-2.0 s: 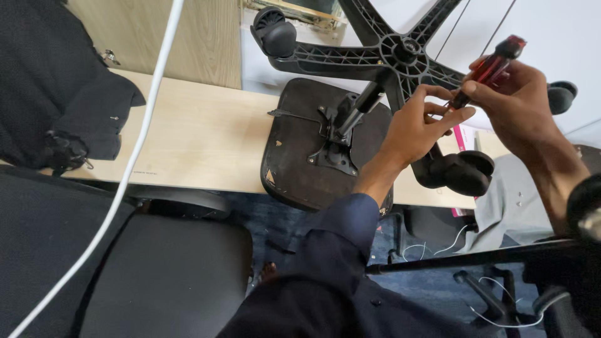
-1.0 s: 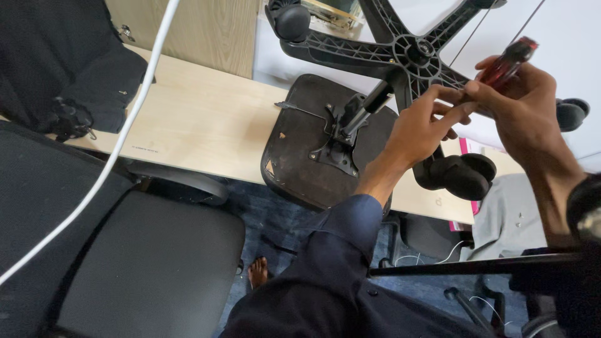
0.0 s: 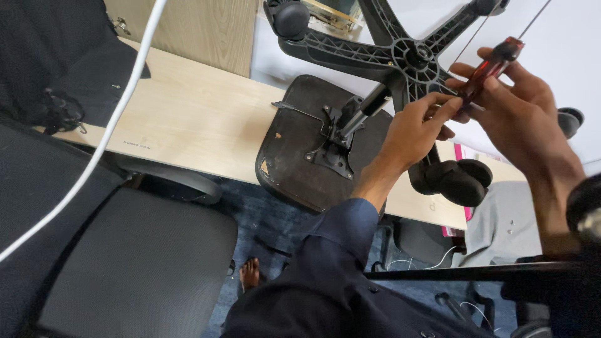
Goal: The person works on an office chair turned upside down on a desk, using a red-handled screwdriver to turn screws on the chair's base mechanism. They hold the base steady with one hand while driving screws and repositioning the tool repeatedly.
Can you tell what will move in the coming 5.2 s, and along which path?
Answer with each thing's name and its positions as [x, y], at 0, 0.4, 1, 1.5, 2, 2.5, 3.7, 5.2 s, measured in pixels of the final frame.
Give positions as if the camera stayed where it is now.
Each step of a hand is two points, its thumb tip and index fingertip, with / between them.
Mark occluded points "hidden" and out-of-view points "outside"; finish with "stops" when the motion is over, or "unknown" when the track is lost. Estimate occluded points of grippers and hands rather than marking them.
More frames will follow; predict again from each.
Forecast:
red-handled screwdriver: [482, 76] [495, 86] [491, 85] [496, 103] [489, 115] [510, 126] [531, 148] [587, 159]
left hand: [461, 101]/[462, 102] [472, 116]/[466, 113] [475, 116]/[467, 106] [485, 139]/[465, 115] [482, 144]/[464, 122] [502, 161]/[485, 128] [500, 185]/[485, 167] [545, 203]/[516, 170]
right hand: [489, 86]/[481, 63] [492, 99]/[486, 69] [488, 99]/[487, 74] [479, 106]/[483, 84] [494, 115]/[503, 84] [544, 118]/[561, 89] [547, 140]/[568, 95] [586, 176]/[571, 134]

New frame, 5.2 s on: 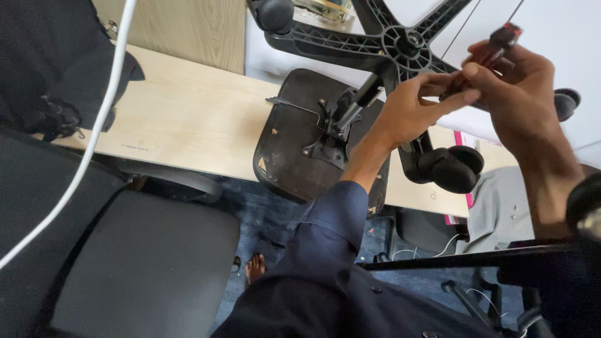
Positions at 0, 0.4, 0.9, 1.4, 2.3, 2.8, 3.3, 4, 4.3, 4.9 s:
red-handled screwdriver: [479, 63] [512, 39] [523, 22] [523, 13] [465, 14] [461, 18] [463, 23] [461, 34] [467, 31] [463, 24]
left hand: [460, 97]/[451, 85] [487, 81]/[475, 74] [495, 73]/[478, 66] [492, 55]/[486, 56] [449, 39]/[454, 50] [447, 44]/[447, 52] [449, 52]/[443, 57] [445, 61]/[446, 66] [454, 61]/[438, 62] [442, 52]/[449, 62]
right hand: [469, 66]/[467, 47] [510, 43]/[506, 18] [517, 28]/[512, 5] [528, 11]/outside [480, 15]/outside [480, 17]/[460, 5] [471, 17]/outside [471, 35]/[457, 23] [457, 37]/[454, 26] [476, 25]/[459, 11]

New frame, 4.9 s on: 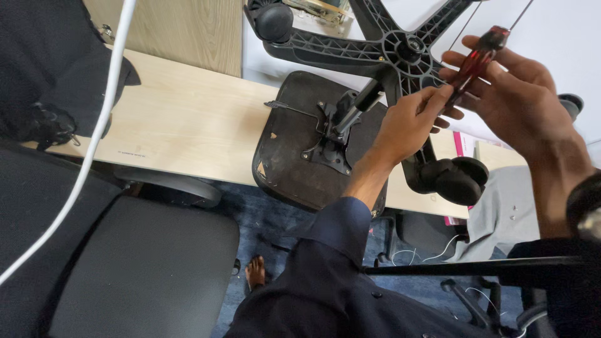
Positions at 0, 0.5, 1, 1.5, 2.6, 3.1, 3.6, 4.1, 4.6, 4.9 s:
red-handled screwdriver: [474, 65] [464, 70] [461, 79] [460, 77] [452, 81] [456, 85] [488, 87] [498, 98] [497, 96] [489, 89]
left hand: [451, 91]/[457, 97] [444, 98]/[445, 96] [455, 113]/[441, 100] [451, 118]/[438, 103] [440, 107]/[441, 111] [450, 120]/[439, 109] [471, 127]/[458, 114] [478, 136]/[465, 123] [486, 131]/[464, 120] [491, 124]/[465, 104]
right hand: [490, 71]/[471, 53] [469, 76]/[458, 60] [456, 79]/[451, 65] [452, 85]/[451, 67] [459, 89]/[449, 70] [462, 87]/[452, 69] [486, 89]/[476, 70] [497, 101]/[485, 91] [498, 96]/[491, 83] [506, 80]/[506, 46]

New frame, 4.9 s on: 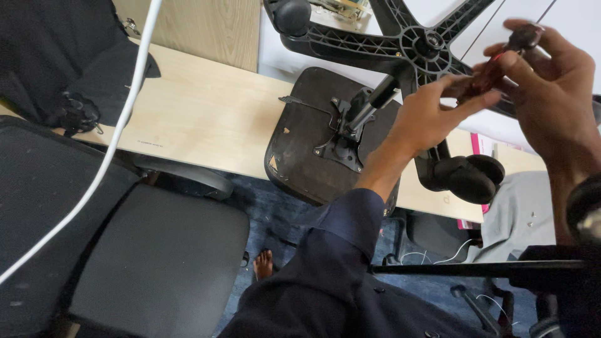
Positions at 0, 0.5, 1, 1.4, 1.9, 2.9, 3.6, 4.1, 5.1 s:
red-handled screwdriver: [492, 69] [493, 60] [491, 55] [455, 72] [455, 76] [448, 79] [458, 78] [455, 84] [470, 68]
left hand: [492, 100]/[472, 86] [496, 92]/[472, 74] [486, 94]/[461, 78] [452, 104]/[443, 97] [449, 113]/[438, 99] [441, 102]/[447, 103] [448, 110]/[437, 102] [450, 111]/[440, 105] [461, 102]/[456, 99]
right hand: [505, 60]/[507, 31] [505, 51]/[501, 27] [498, 48]/[495, 25] [463, 75]/[457, 57] [464, 77]/[459, 46] [462, 82]/[452, 54] [453, 76]/[449, 65] [457, 74]/[448, 65] [493, 75]/[474, 47]

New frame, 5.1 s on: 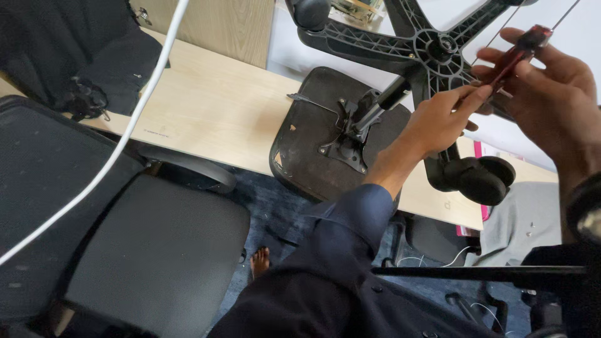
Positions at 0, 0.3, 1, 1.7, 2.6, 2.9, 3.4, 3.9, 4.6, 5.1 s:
red-handled screwdriver: [505, 66] [499, 64] [505, 65] [514, 56] [524, 53] [531, 49] [511, 42] [530, 88] [582, 92] [580, 106]
left hand: [495, 94]/[486, 94] [491, 89]/[481, 91] [494, 98]/[476, 88] [497, 82]/[495, 88] [510, 81]/[503, 83] [513, 73]/[497, 77] [503, 73]/[489, 72] [512, 116]/[500, 108] [561, 124]/[537, 108] [540, 140]/[535, 126]
right hand: [527, 70]/[511, 48] [505, 62]/[491, 54] [497, 62]/[497, 55] [535, 55]/[518, 36] [543, 49]/[528, 31] [538, 44]/[521, 35] [535, 40]/[521, 21] [559, 88]/[536, 69] [576, 96]/[576, 84] [567, 112]/[562, 98]

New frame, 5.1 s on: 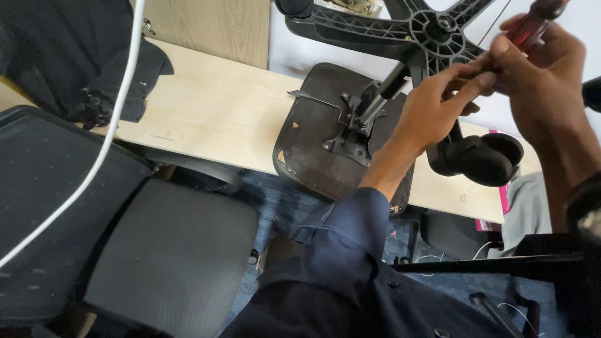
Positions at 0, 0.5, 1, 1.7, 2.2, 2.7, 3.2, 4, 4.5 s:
red-handled screwdriver: [518, 38] [507, 22] outside outside outside outside outside outside outside
left hand: [485, 82]/[485, 72] [487, 72]/[487, 61] [488, 42]/[489, 42] [522, 6]/[509, 6] [534, 3]/outside outside outside outside/[485, 5] outside/[494, 6]
right hand: [499, 42]/[496, 30] [498, 37]/[495, 7] [508, 14]/outside outside outside outside outside outside outside

